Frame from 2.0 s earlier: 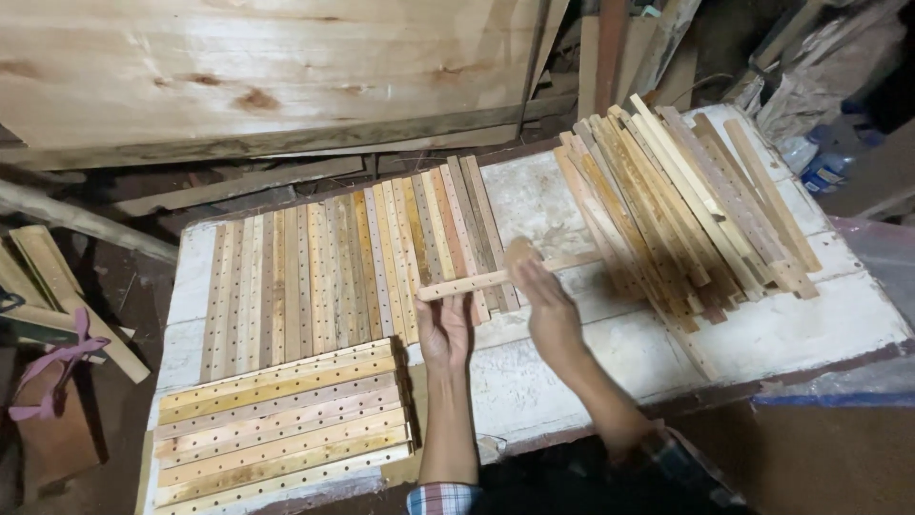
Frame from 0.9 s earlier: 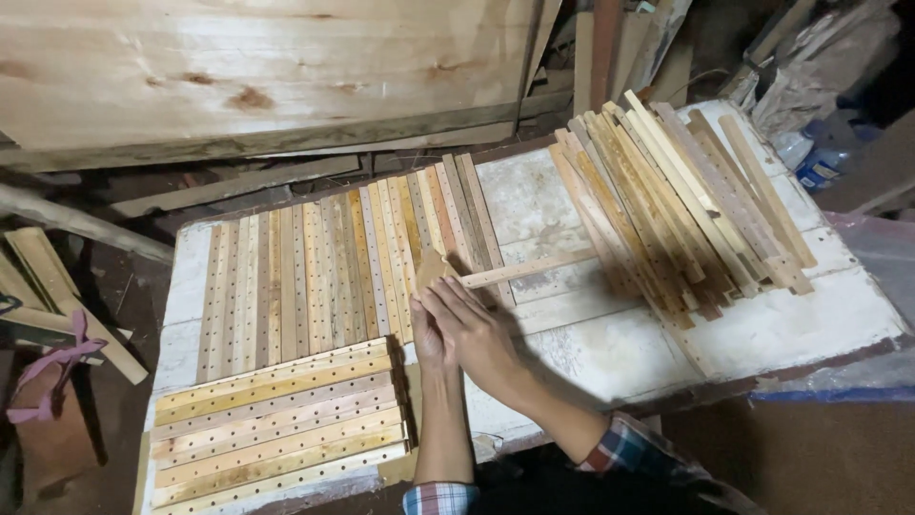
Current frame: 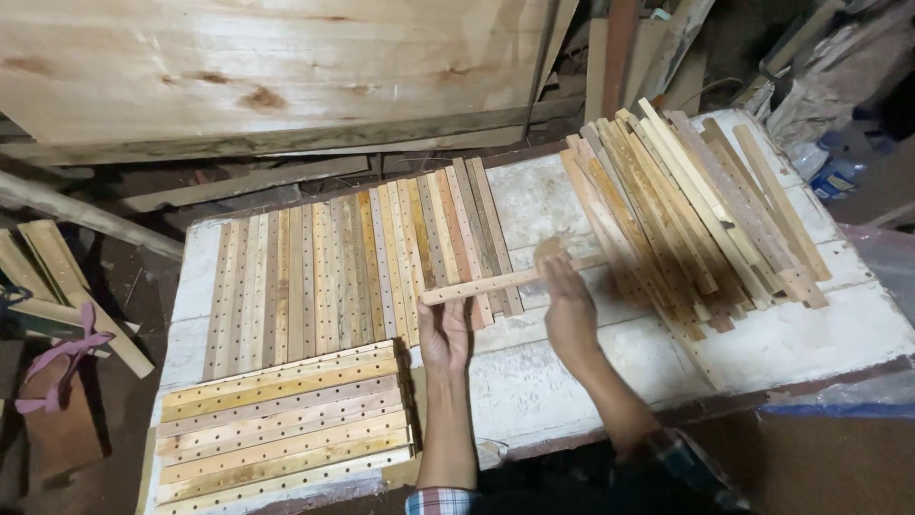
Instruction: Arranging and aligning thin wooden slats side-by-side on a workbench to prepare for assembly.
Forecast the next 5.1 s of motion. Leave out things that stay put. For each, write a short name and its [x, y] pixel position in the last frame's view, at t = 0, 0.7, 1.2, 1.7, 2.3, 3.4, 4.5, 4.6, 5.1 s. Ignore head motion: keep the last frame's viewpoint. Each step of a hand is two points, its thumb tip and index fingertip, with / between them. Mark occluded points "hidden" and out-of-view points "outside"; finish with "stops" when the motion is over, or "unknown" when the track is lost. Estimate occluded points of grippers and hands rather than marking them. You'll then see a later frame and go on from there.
folded brown sandpaper: [552, 255] [584, 254] [497, 263] [436, 280] [468, 272] [586, 258] [583, 256] [587, 261] [435, 280]
right hand: [560, 300]/[544, 266] [587, 288]/[577, 260] [517, 311]/[489, 280] [441, 325]/[428, 303] [491, 311]/[458, 289] [590, 292]/[579, 263] [588, 284]/[581, 260] [589, 290]/[583, 266] [441, 328]/[425, 301]

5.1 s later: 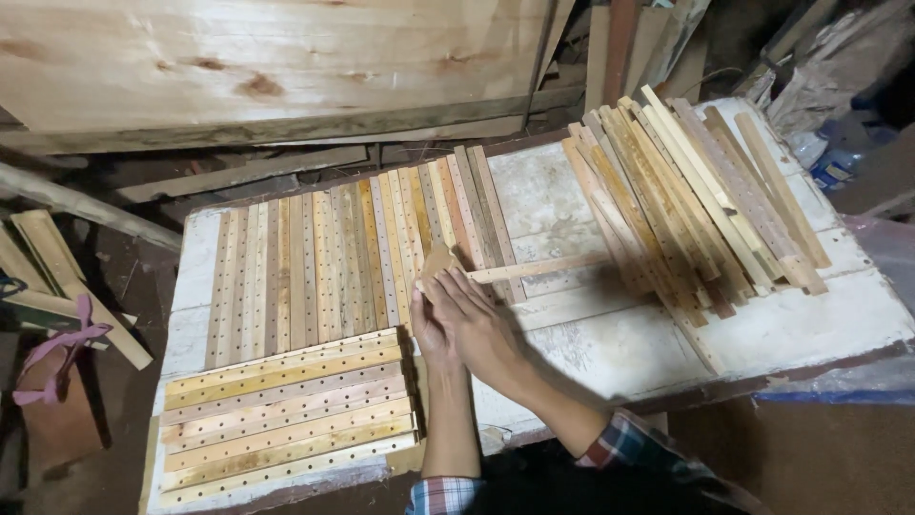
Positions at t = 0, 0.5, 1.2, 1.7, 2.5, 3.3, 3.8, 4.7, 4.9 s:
folded brown sandpaper: [439, 265] [521, 253] [504, 256] [590, 248] [505, 258] [523, 260] [589, 250] [497, 261] [468, 267]
right hand: [445, 312]/[429, 285] [526, 290]/[513, 260] [513, 292]/[494, 269] [596, 286]/[585, 251] [516, 295]/[499, 269] [535, 292]/[512, 266] [600, 285]/[587, 253] [505, 299]/[485, 276] [483, 310]/[460, 293]

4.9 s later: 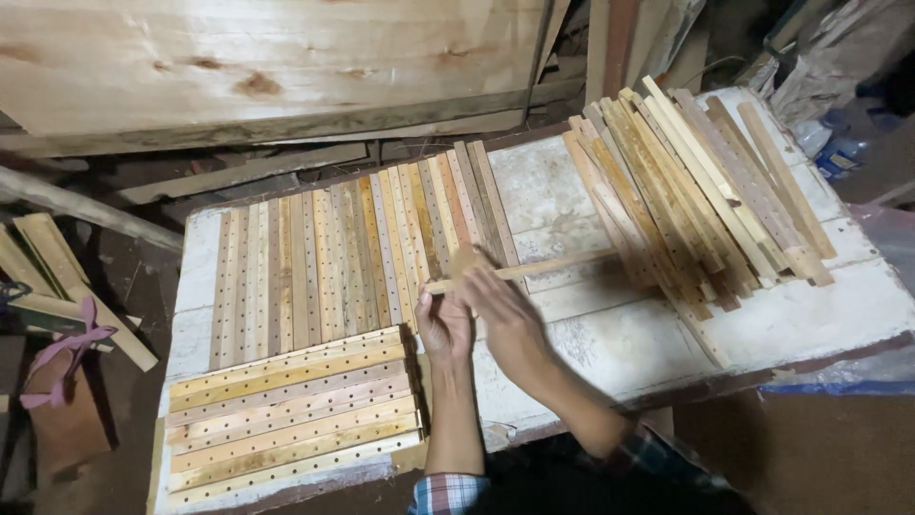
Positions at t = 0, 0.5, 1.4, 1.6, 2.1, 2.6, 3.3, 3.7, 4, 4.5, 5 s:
folded brown sandpaper: [469, 262] [482, 260] [505, 261] [586, 248] [607, 253] [448, 351] [384, 401] [419, 373] [571, 312] [730, 332] [679, 330]
pinkish drilled wooden slat: [519, 270] [518, 269] [519, 270] [527, 275] [513, 291] [330, 412] [297, 421] [291, 413] stops
pale drilled wooden slat: [663, 275] [663, 275] [663, 275] [663, 275] [663, 275] [663, 275] [663, 275] [663, 275] [663, 275] [663, 275] [608, 279]
left hand: [427, 292]/[424, 281] [426, 292]/[422, 281] [424, 290]/[422, 279] [427, 285]/[429, 275] [400, 311]/[415, 282] [211, 449]/[190, 458] [204, 433]/[172, 445] [204, 431]/[157, 454] [462, 323]/[456, 305] [679, 354]/[683, 352] [624, 357]/[614, 311]
right hand: [485, 305]/[462, 287] [493, 299]/[470, 277] [523, 294]/[500, 272] [592, 274]/[582, 249] [623, 260]/[611, 229] [483, 383]/[459, 353] [426, 419]/[397, 391] [458, 398]/[431, 371] [590, 332]/[580, 321] [748, 364]/[730, 378] [699, 363]/[693, 335]

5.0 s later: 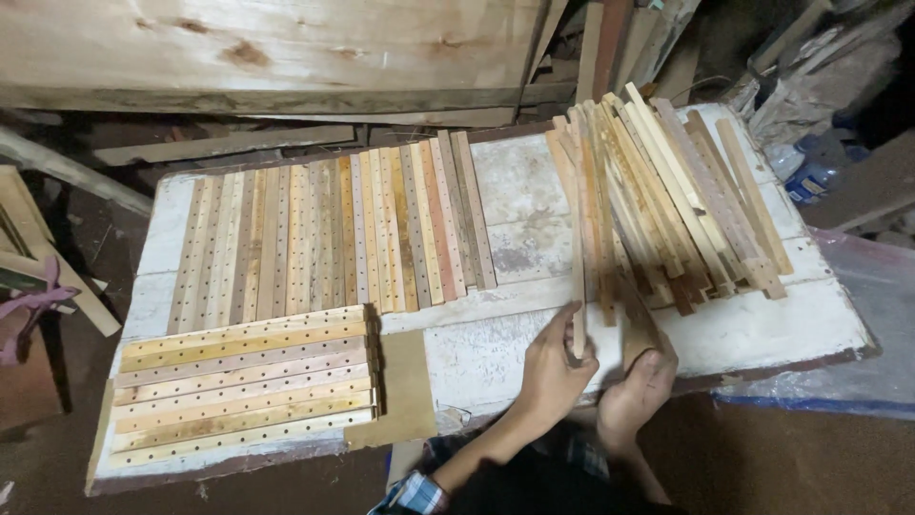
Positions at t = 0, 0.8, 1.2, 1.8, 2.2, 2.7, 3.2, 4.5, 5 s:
folded brown sandpaper: [640, 326] [590, 244] [554, 237] [426, 245] [482, 239] [563, 238] [535, 237] [549, 239] [458, 246]
pale drilled wooden slat: [578, 272] [496, 263] stops
left hand: [586, 349]/[580, 303] [400, 268]/[430, 264] [399, 262]/[412, 245] [405, 264]/[416, 249] [401, 272]/[405, 259] [400, 274]/[407, 260] [397, 276]/[406, 262] [398, 277]/[406, 265] [401, 270]/[409, 257]
right hand: [655, 358]/[653, 332] [591, 259]/[583, 232] [557, 270]/[553, 241] [497, 279]/[478, 248] [493, 280]/[473, 252] [569, 275]/[558, 242] [541, 277]/[526, 246] [555, 274]/[543, 245] [474, 285]/[449, 262]

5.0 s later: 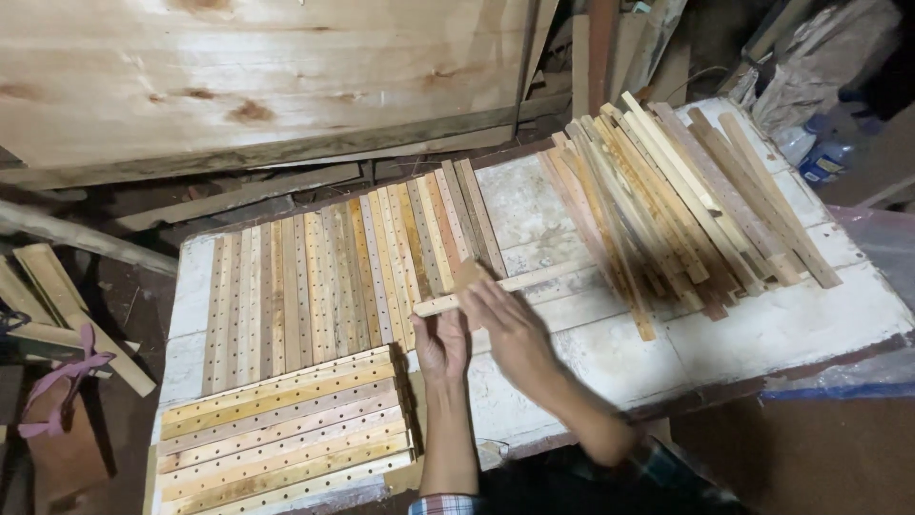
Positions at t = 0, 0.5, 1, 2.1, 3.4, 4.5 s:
folded brown sandpaper: [470, 279] [425, 288] [525, 263] [428, 287] [435, 285] [514, 270]
left hand: [417, 307]/[423, 294] [413, 310]/[421, 297] [411, 310]/[418, 301] [412, 312]/[413, 301] stops
right hand: [491, 316]/[463, 297] [433, 343]/[413, 319] [536, 298]/[513, 272] [433, 330]/[419, 310] [449, 329]/[427, 308] [530, 313]/[505, 284]

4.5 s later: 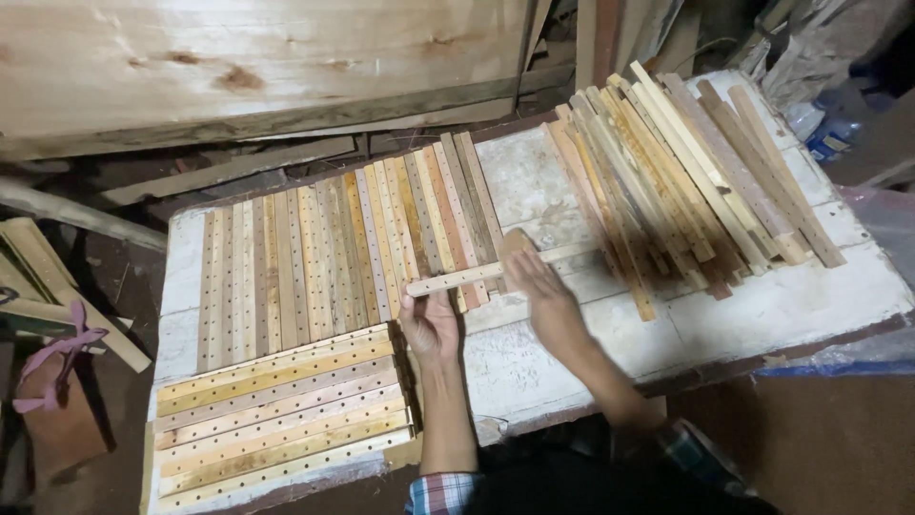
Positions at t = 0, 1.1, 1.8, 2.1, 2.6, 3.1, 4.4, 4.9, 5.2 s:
folded brown sandpaper: [516, 248] [433, 269] [429, 275] [565, 246] [518, 252] [427, 269] [435, 265] [575, 237] [435, 265]
right hand: [532, 291]/[507, 261] [428, 320]/[417, 296] [442, 321]/[422, 300] [570, 279]/[559, 252] [529, 287]/[506, 264] [431, 311]/[414, 293] [436, 309]/[423, 292] [582, 265]/[565, 238] [448, 309]/[428, 293]

